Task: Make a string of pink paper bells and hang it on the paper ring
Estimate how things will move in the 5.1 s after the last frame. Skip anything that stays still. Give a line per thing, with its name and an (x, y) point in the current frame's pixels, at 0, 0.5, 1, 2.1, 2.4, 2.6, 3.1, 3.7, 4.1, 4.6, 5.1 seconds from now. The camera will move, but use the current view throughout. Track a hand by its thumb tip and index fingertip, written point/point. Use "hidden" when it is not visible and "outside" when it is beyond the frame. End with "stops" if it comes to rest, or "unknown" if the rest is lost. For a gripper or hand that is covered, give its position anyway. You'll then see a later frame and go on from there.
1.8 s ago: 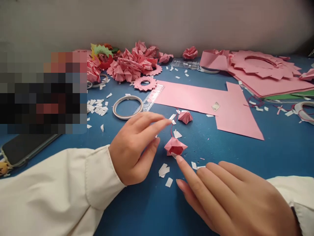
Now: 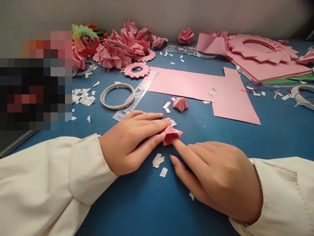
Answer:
pink paper bell with red string: (171, 135) (172, 135) (171, 133) (173, 142) (174, 144) (174, 146) (172, 143) (171, 145) (174, 147) (175, 153) (183, 148)
left hand: (161, 135)/(177, 129) (159, 136)/(174, 123) (162, 151)/(167, 138) (165, 153)/(161, 157) (164, 158)/(164, 158) (163, 159)/(163, 158) (166, 156)/(167, 148) (162, 163)/(163, 155) (164, 165)/(169, 155) (165, 176)/(169, 163) (173, 190)/(178, 157)
right hand: (175, 156)/(172, 142) (173, 155)/(172, 143) (173, 156)/(172, 143) (173, 171)/(174, 155) (178, 182)/(179, 167) (177, 183)/(177, 168) (183, 170)/(177, 155) (181, 169)/(176, 154) (196, 174)/(178, 159) (201, 181)/(181, 164) (202, 176)/(181, 160)

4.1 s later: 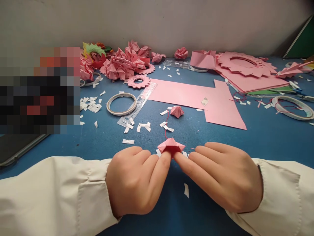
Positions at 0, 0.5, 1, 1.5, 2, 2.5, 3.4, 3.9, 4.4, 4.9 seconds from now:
pink paper bell with red string: (171, 146) (172, 150) (175, 146) (176, 147) (174, 147) (179, 153) (178, 158) (175, 153) (178, 154) (182, 154)
left hand: (163, 163)/(167, 155) (164, 172)/(168, 161) (171, 180)/(175, 155) (166, 171)/(172, 155) (167, 163)/(169, 155) (168, 155)/(176, 158) (162, 176)/(172, 164) (164, 175)/(170, 162) (168, 167)/(173, 159) (167, 166)/(177, 156)
right hand: (189, 168)/(174, 158) (192, 173)/(177, 162) (194, 170)/(178, 159) (192, 174)/(178, 159) (177, 174)/(174, 156) (185, 150)/(174, 144) (186, 142)/(178, 143) (187, 186)/(179, 174) (187, 173)/(178, 165) (193, 180)/(180, 167)

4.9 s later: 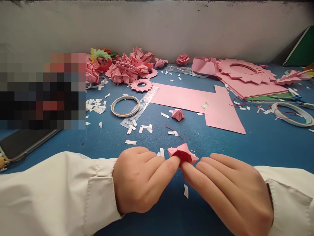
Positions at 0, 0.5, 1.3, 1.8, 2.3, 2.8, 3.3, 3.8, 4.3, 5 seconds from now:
pink paper bell with red string: (183, 154) (183, 157) (185, 156) (182, 154) (177, 154) (177, 158) stops
left hand: (168, 166)/(178, 157) (166, 172)/(178, 161) (172, 180)/(183, 163) (168, 171)/(179, 160) (171, 168)/(175, 163) (169, 177)/(170, 173) (169, 179)/(168, 176) (172, 185)/(172, 173) (172, 178)/(170, 174) (171, 177)/(172, 169)
right hand: (192, 179)/(180, 166) (199, 182)/(183, 171) (205, 194)/(187, 172) (194, 186)/(180, 167) (188, 179)/(178, 168) (177, 184)/(181, 178) (178, 186)/(181, 174) (178, 182)/(182, 179) (177, 179)/(180, 174) (183, 181)/(178, 172)

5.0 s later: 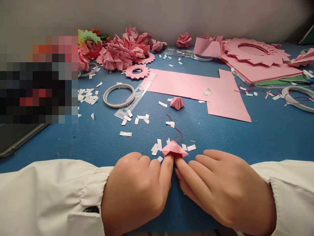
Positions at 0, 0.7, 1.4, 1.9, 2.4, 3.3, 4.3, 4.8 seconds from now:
left hand: (168, 169)/(169, 161) (164, 170)/(165, 164) (163, 168)/(161, 170) (159, 167)/(159, 167) (160, 169)/(163, 161) (160, 165)/(164, 160) (162, 171)/(168, 158) (168, 169)/(173, 153)
right hand: (181, 173)/(175, 164) (176, 176)/(177, 166) (187, 185)/(177, 173) (185, 140)/(181, 142) (185, 135)/(182, 136) (180, 180)/(176, 166) (180, 171)/(173, 158) (178, 171)/(172, 158)

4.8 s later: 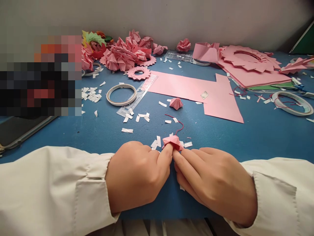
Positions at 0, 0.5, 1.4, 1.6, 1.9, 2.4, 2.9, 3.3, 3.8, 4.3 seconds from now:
left hand: (166, 161)/(171, 148) (162, 158)/(170, 147) (164, 155)/(162, 152) (162, 154)/(164, 149) (162, 154)/(164, 151) (160, 155)/(165, 149) (157, 157)/(162, 152) (157, 155)/(163, 157) (159, 152)/(167, 159) (162, 156)/(167, 157)
right hand: (176, 164)/(170, 153) (176, 165)/(171, 154) (175, 159)/(172, 152) (176, 157)/(172, 152) (176, 157)/(172, 153) (177, 159)/(173, 152) (178, 164)/(173, 151) (172, 163)/(172, 152) stops

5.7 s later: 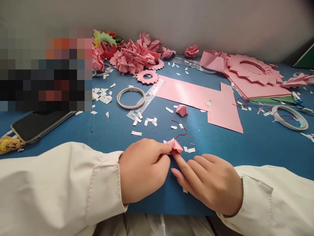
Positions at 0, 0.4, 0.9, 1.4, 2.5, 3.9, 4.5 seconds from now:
left hand: (164, 153)/(172, 168) (167, 161)/(171, 152) (174, 166)/(176, 151) (170, 167)/(173, 157) stops
right hand: (174, 168)/(172, 153) (176, 166)/(172, 153) (177, 164)/(174, 154) (180, 160)/(175, 150) (175, 164)/(174, 150) (176, 162)/(174, 148) (177, 162)/(174, 147)

